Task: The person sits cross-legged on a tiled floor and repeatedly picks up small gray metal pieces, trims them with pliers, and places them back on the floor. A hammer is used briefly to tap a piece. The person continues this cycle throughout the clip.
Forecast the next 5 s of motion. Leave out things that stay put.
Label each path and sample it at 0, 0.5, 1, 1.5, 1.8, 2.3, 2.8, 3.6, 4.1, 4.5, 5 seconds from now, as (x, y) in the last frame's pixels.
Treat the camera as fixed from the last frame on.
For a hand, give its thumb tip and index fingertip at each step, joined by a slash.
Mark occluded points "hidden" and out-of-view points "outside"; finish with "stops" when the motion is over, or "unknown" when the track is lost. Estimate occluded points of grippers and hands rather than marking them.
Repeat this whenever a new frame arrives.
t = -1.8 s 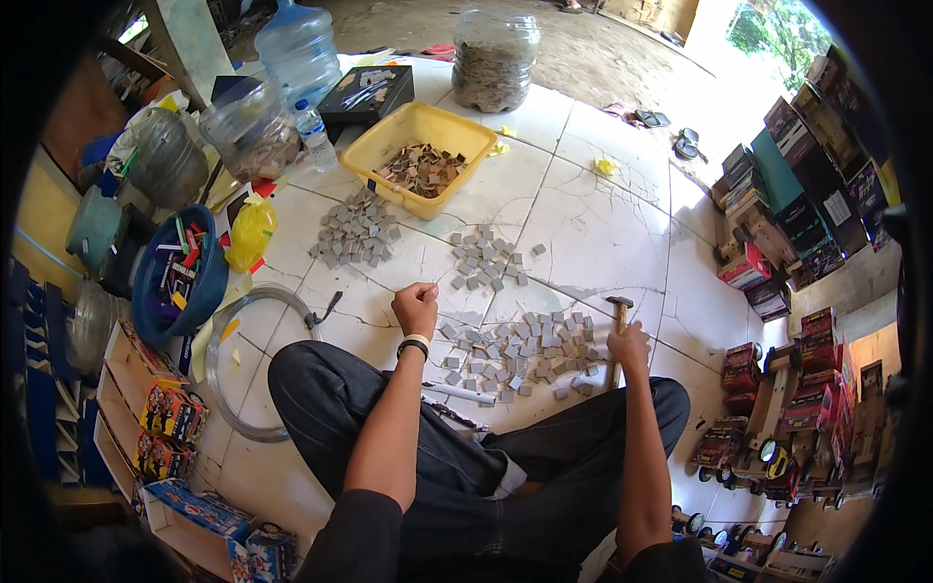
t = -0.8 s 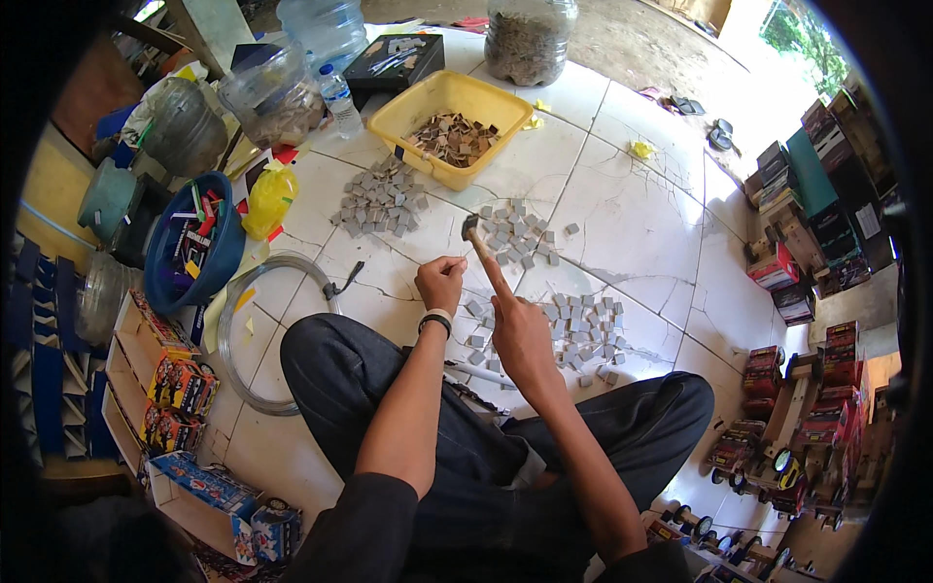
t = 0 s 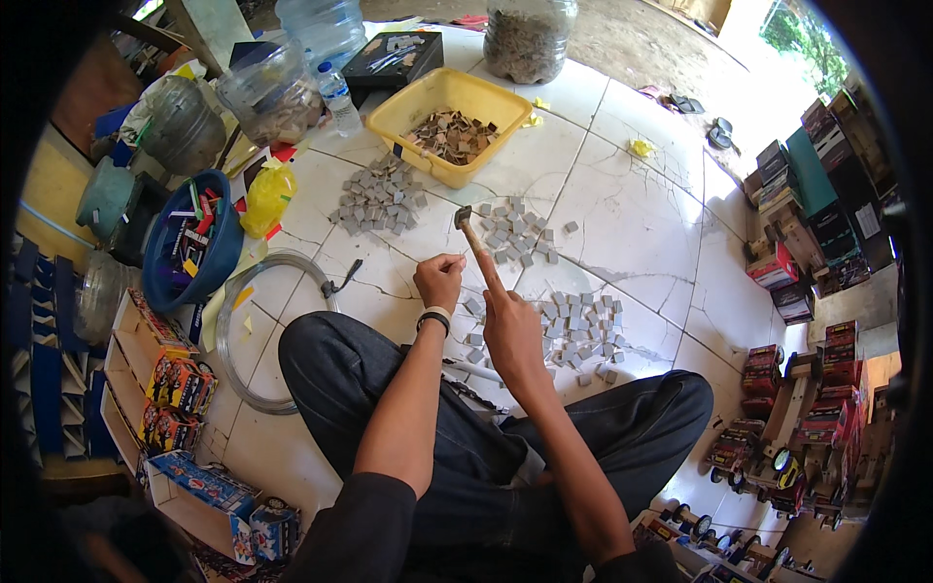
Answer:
wooden-handled hammer: (488, 271) (488, 289) (487, 287) (486, 285) (568, 277) (642, 297) (643, 310) stops
pliers with silver handles: (474, 369) (474, 369) (474, 369) (474, 369) (474, 369) (474, 369) (461, 365) (534, 318) (540, 312) (538, 323) (533, 323)
small gray metal square: (464, 258) (464, 258) (465, 257) (465, 256) (473, 246) (496, 219) (476, 241) (493, 251) (494, 256) (502, 262) (507, 267)
left hand: (462, 260)/(460, 258) (461, 261)/(460, 259) (461, 260)/(459, 260) (462, 260)/(459, 260) (469, 245)/(469, 243) (501, 235)/(499, 217) (482, 251)/(481, 232) (491, 261)/(496, 247) (493, 262)/(495, 250) (500, 270)/(505, 258) (504, 275)/(510, 261)
right hand: (489, 301)/(489, 255) (492, 314)/(484, 262) (491, 311)/(485, 266) (491, 309)/(486, 265) (558, 283)/(574, 255) (614, 303)/(634, 278) (453, 370)/(453, 353) (524, 353)/(530, 317) (526, 357)/(543, 323) (526, 369)/(543, 324) (521, 370)/(540, 322)

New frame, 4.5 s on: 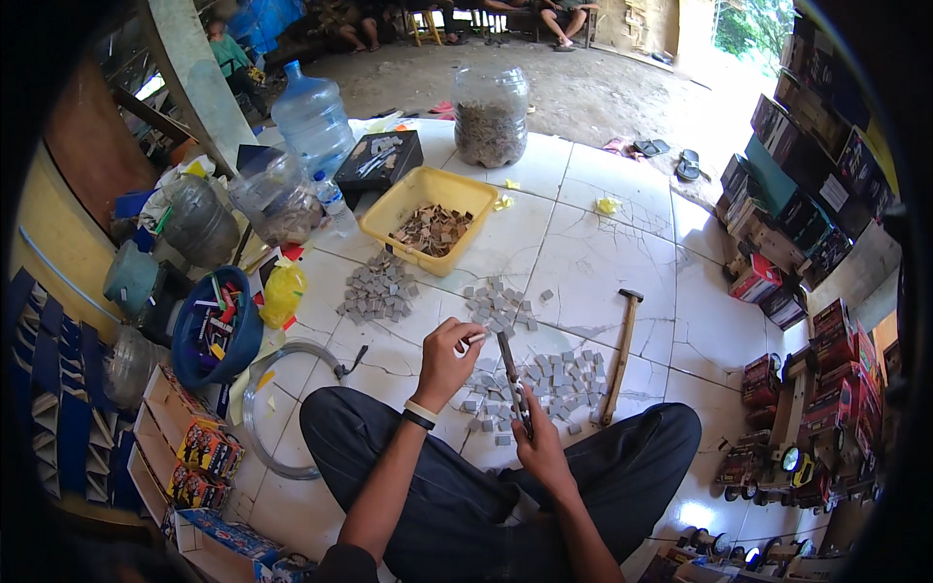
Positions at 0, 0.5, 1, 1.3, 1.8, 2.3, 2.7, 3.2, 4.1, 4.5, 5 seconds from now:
pliers with silver handles: (515, 382) (510, 382) (509, 385) (502, 390) (493, 391) (498, 382) (511, 379) (510, 383) (496, 394) (507, 392) (507, 389)
small gray metal square: (481, 335) (486, 339) (483, 340) (482, 333) (479, 330) (476, 334) (480, 332) (473, 332) (464, 327) (461, 323) (484, 333)
left hand: (480, 342)/(482, 332) (485, 346)/(488, 333) (481, 346)/(485, 335) (482, 337)/(485, 329) (479, 334)/(484, 329) (472, 337)/(474, 330) (473, 328)/(480, 329) (467, 329)/(474, 339) (472, 331)/(480, 328) (460, 328)/(465, 325) (482, 341)/(483, 334)
right hand: (515, 424)/(525, 384) (510, 426)/(521, 382) (506, 427)/(518, 381) (496, 430)/(511, 389) (484, 431)/(500, 389) (512, 434)/(506, 376) (511, 424)/(519, 374) (508, 425)/(515, 380) (498, 438)/(496, 392) (503, 427)/(515, 386) (501, 426)/(514, 385)

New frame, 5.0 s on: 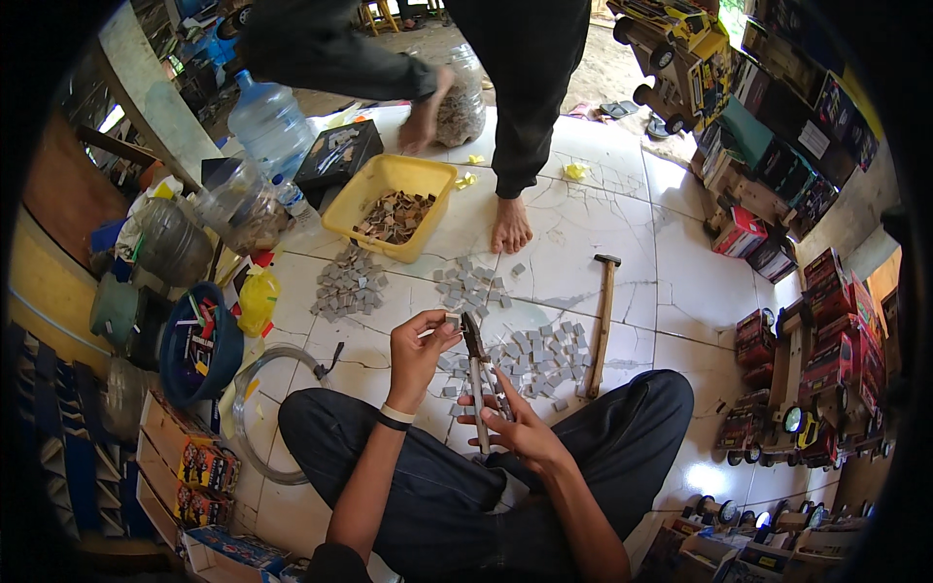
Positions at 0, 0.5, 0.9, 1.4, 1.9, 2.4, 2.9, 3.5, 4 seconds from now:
pliers with silver handles: (480, 372) (478, 372) (478, 372) (479, 377) (526, 369) (553, 363) (519, 366) (503, 373) (506, 374)
left hand: (451, 324)/(452, 317) (452, 326)/(453, 320) (450, 326)/(452, 320) (455, 332)/(456, 323) (458, 331)/(459, 328) (431, 360)/(438, 343) (431, 359)/(428, 342) (437, 340)/(440, 342) (445, 367)/(450, 356)
right hand: (480, 411)/(491, 366) (477, 412)/(488, 367) (478, 415)/(488, 366) (458, 420)/(466, 421) (505, 390)/(507, 390) (538, 378)/(545, 362) (502, 391)/(500, 382) (490, 398)/(491, 388) (493, 396)/(493, 393)

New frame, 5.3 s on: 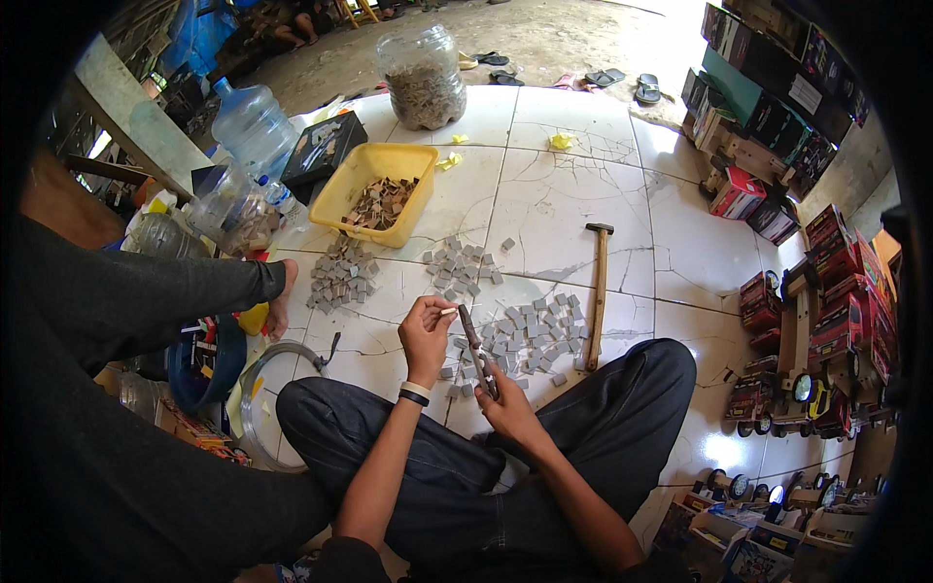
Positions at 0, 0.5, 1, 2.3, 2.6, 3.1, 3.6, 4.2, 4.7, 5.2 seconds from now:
small gray metal square: (450, 309) (449, 310) (447, 302) (447, 307) (449, 301) (451, 304) (423, 304) (433, 306) (432, 306) (441, 296)
left hand: (451, 314)/(446, 305) (451, 314)/(445, 305) (446, 306)/(446, 294) (442, 308)/(441, 298) (450, 307)/(447, 295) (451, 309)/(450, 300) (421, 299)/(422, 293) (429, 301)/(432, 295) (430, 300)/(432, 294) (439, 298)/(438, 289)
right hand: (474, 392)/(481, 361) (473, 394)/(481, 350) (469, 392)/(479, 346) (482, 394)/(482, 347) (481, 392)/(482, 344) (487, 393)/(484, 344) (488, 385)/(484, 336) stops

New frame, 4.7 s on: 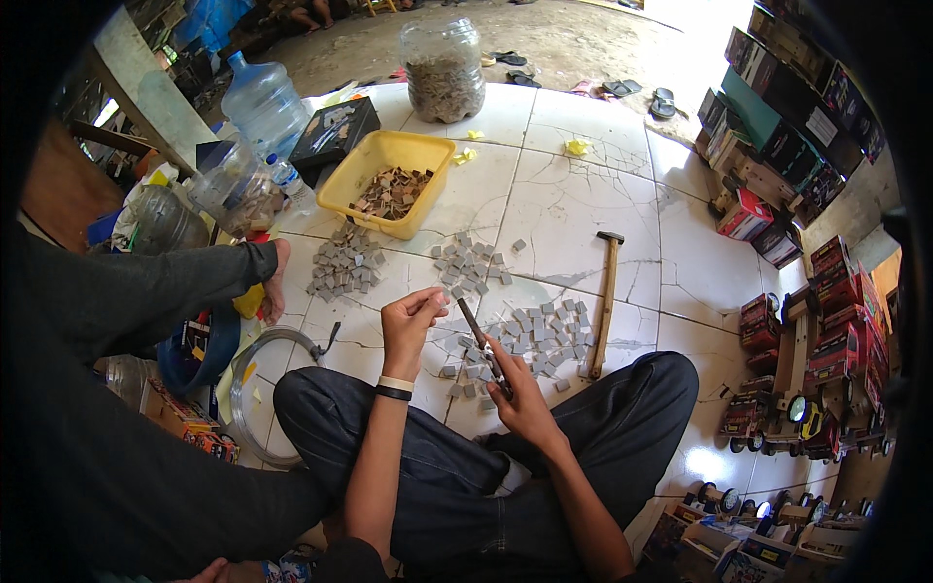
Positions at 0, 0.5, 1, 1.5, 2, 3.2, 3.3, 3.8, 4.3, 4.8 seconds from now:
pliers with silver handles: (485, 348) (485, 347) (479, 358) (479, 357) (489, 352) (489, 356) (488, 357) (515, 351) (531, 347) (531, 345)
small gray metal square: (440, 302) (450, 293) (444, 293) (440, 291) (464, 297) (470, 302) (469, 302) (463, 308) hidden hidden
small gray metal square: hidden hidden hidden hidden hidden hidden hidden hidden (467, 334) (475, 316)
left hand: (439, 295)/(441, 290) (449, 294)/(447, 285) (452, 295)/(461, 292) (437, 294)/(443, 286) (465, 307)/(467, 294) (467, 311)/(471, 299) (470, 312)/(473, 299) (464, 320)/(462, 314) (462, 353)/(466, 338) (472, 327)/(476, 314)
right hand: (490, 387)/(492, 337) (487, 385)/(492, 336) (486, 394)/(482, 349) (485, 390)/(488, 347) (487, 384)/(500, 340) (469, 393)/(472, 393) (463, 394)/(472, 403) (488, 385)/(500, 375) (518, 374)/(517, 354) (518, 373)/(519, 349)

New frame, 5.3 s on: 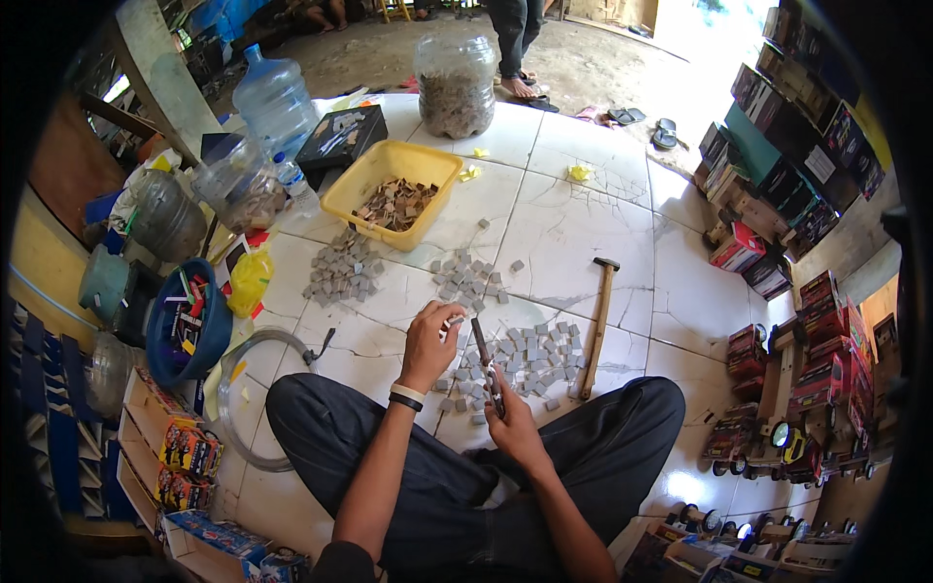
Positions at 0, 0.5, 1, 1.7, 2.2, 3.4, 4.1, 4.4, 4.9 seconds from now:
left hand: (456, 327)/(462, 315) (460, 331)/(467, 318) (461, 330)/(467, 318) (465, 318)/(465, 313) (443, 307)/(450, 311) (461, 316)/(466, 309) (456, 317)/(464, 315) (458, 316)/(462, 315) (445, 311)/(452, 307)
right hand: (489, 410)/(496, 366) (487, 407)/(496, 362) (487, 404)/(497, 363) (493, 409)/(500, 356) (487, 397)/(497, 352) (481, 406)/(490, 359) (478, 412)/(473, 395) (482, 406)/(478, 389) (483, 409)/(479, 386)

